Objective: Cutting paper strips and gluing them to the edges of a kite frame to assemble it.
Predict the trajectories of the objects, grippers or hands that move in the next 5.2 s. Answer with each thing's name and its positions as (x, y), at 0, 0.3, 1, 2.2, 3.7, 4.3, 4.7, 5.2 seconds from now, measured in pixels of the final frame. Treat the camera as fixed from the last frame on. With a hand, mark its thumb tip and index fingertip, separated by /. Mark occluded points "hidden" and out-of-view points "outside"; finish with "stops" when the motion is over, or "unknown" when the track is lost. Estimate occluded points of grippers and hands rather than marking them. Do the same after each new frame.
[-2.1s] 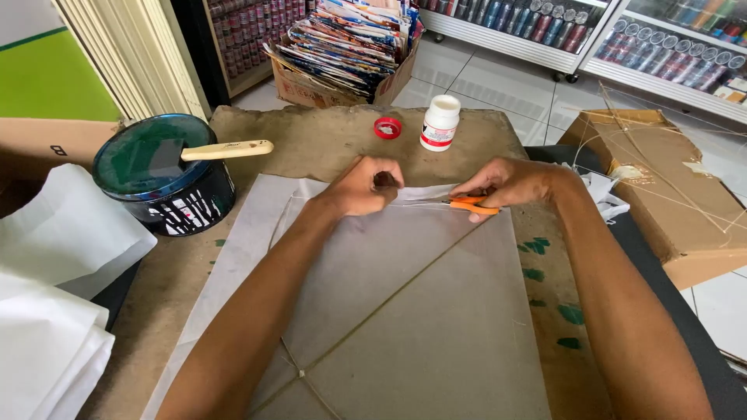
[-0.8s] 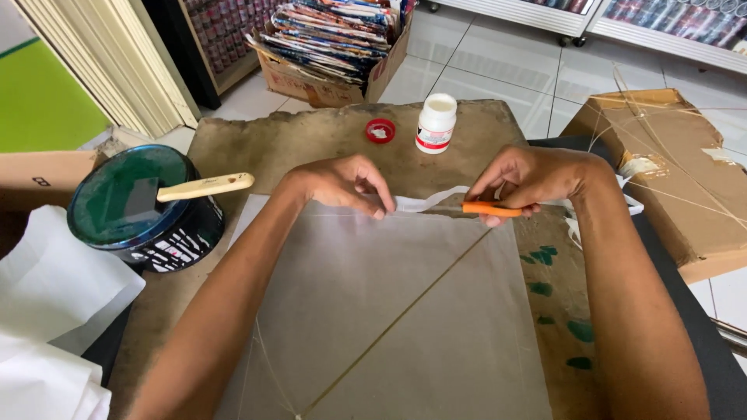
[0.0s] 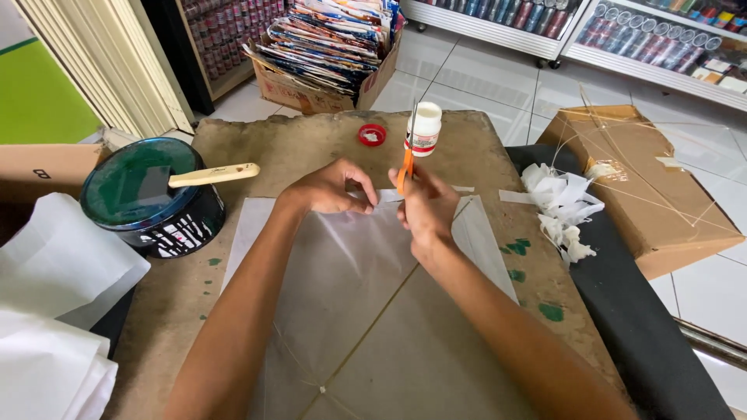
orange-handled scissors: (407, 157) (408, 160) (421, 167) (459, 203) (427, 195) stops
left hand: (373, 216)/(380, 208) (372, 211)/(378, 206) (385, 202)/(384, 196) (375, 212)/(389, 197) (373, 216)/(395, 191) (379, 199)/(392, 188) (379, 192)/(393, 191) (385, 195)/(396, 192)
right hand: (392, 171)/(404, 166) (393, 173)/(411, 156) (406, 180)/(423, 164) (472, 222)/(450, 212) (440, 210)/(420, 201) stops

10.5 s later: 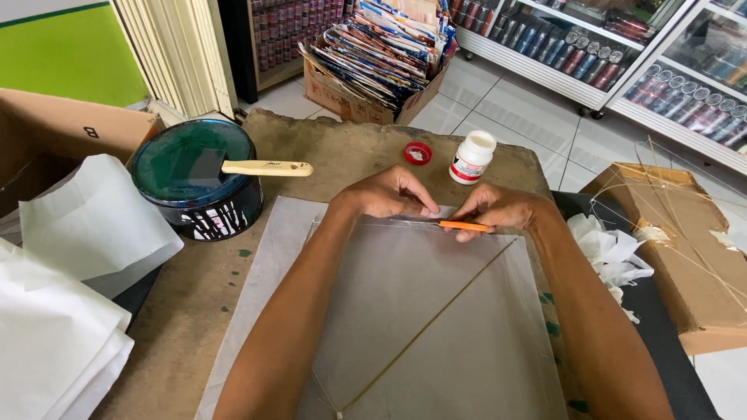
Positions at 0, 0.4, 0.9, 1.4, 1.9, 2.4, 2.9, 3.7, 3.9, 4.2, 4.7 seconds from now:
left hand: (430, 217)/(439, 210) (430, 215)/(440, 207) (416, 201)/(422, 199) (389, 215)/(401, 200) (367, 208)/(381, 198) (370, 203)/(382, 200) (368, 192)/(378, 196) (371, 209)/(382, 196) (375, 212)/(384, 199) (371, 201)/(378, 202) (368, 193)/(386, 201)
right hand: (460, 244)/(445, 230) (454, 242)/(439, 229) (454, 248)/(440, 236) (456, 247)/(441, 231) (449, 242)/(433, 225) (448, 245)/(433, 227) (447, 245)/(431, 226) (448, 246)/(429, 227) (446, 244)/(429, 227) (448, 242)/(434, 226) (448, 244)/(434, 229)

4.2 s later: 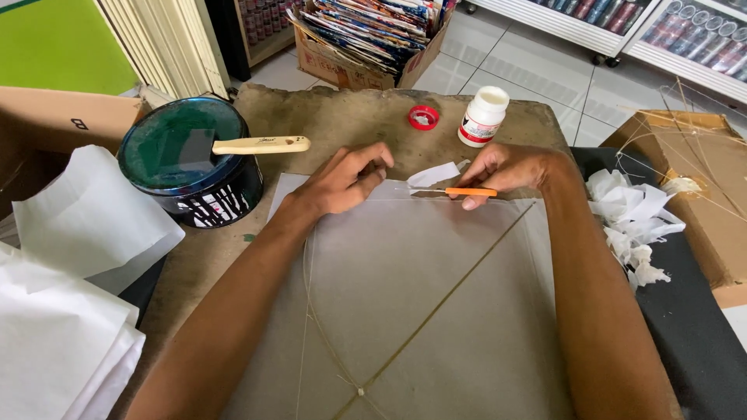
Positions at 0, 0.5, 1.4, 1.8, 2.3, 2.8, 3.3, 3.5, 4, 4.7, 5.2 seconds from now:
orange-handled scissors: (455, 191) (454, 192) (463, 187) (489, 191) (489, 212) (472, 195) (456, 194) (450, 192) (445, 193) (440, 193) (434, 193)
left hand: (379, 173)/(386, 174) (375, 165)/(394, 172) (392, 190)/(398, 178) (405, 195)/(398, 177) (395, 192)/(399, 180) (392, 198)/(407, 186) (393, 201)/(408, 184) (389, 201)/(406, 184) stops
right hand: (464, 211)/(448, 195) (464, 213)/(448, 199) (475, 208)/(458, 194) (494, 221)/(483, 197) (494, 242)/(482, 220) (483, 213)/(466, 204) (468, 213)/(451, 202) (462, 212)/(446, 202) (457, 214)/(439, 202) (451, 213)/(437, 201) (444, 212)/(433, 203)

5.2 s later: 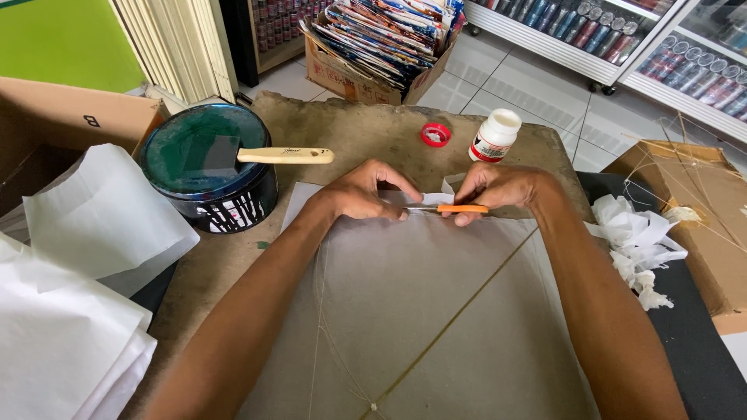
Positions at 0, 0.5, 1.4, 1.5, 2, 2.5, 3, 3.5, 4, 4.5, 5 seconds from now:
orange-handled scissors: (447, 209) (440, 206) (434, 205) (431, 205) (427, 204) (423, 203) (419, 204) stops
left hand: (403, 218)/(421, 201) (398, 192)/(419, 198) (396, 185)/(421, 196) (396, 184)/(421, 195) (393, 184)/(421, 195) (393, 183)/(420, 192) (393, 181)/(420, 192) (392, 179)/(421, 192) (393, 178)/(421, 180) (379, 155)/(403, 156) (366, 164)/(388, 156)
right hand: (457, 228)/(446, 218) (452, 228)/(444, 221) (446, 225)/(438, 217) (444, 225)/(435, 216) (438, 222)/(426, 212) (431, 225)/(438, 220) (427, 225)/(436, 218) (427, 225)/(435, 218) (424, 228)/(420, 216) stops

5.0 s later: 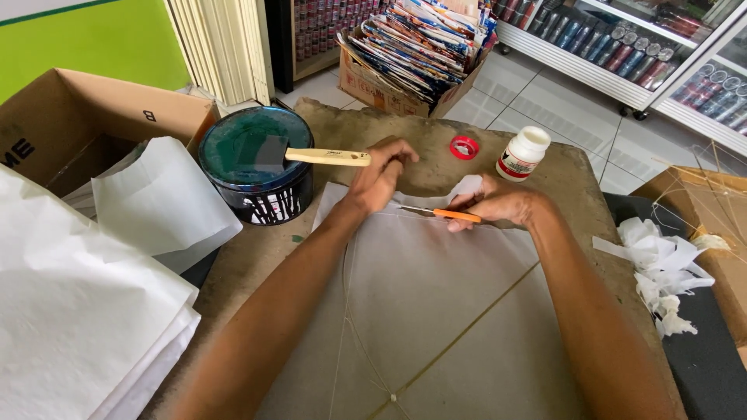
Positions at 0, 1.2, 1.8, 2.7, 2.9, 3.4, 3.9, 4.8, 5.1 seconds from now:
orange-handled scissors: (444, 212) (444, 212) (444, 213) (448, 214) (444, 213) (440, 213) (431, 210) (423, 209) (419, 208)
left hand: (396, 168)/(417, 161) (380, 138)/(393, 142) (371, 188)/(381, 184) (368, 203)/(376, 206) (368, 199)/(382, 204) (368, 204)/(394, 200) stops
right hand: (450, 234)/(446, 222) (447, 233)/(441, 217) (449, 235)/(442, 223) (459, 235)/(446, 223) (455, 235)/(443, 221) (450, 233)/(438, 220) (442, 230)/(430, 218) (429, 228)/(418, 215) (425, 228)/(413, 214)

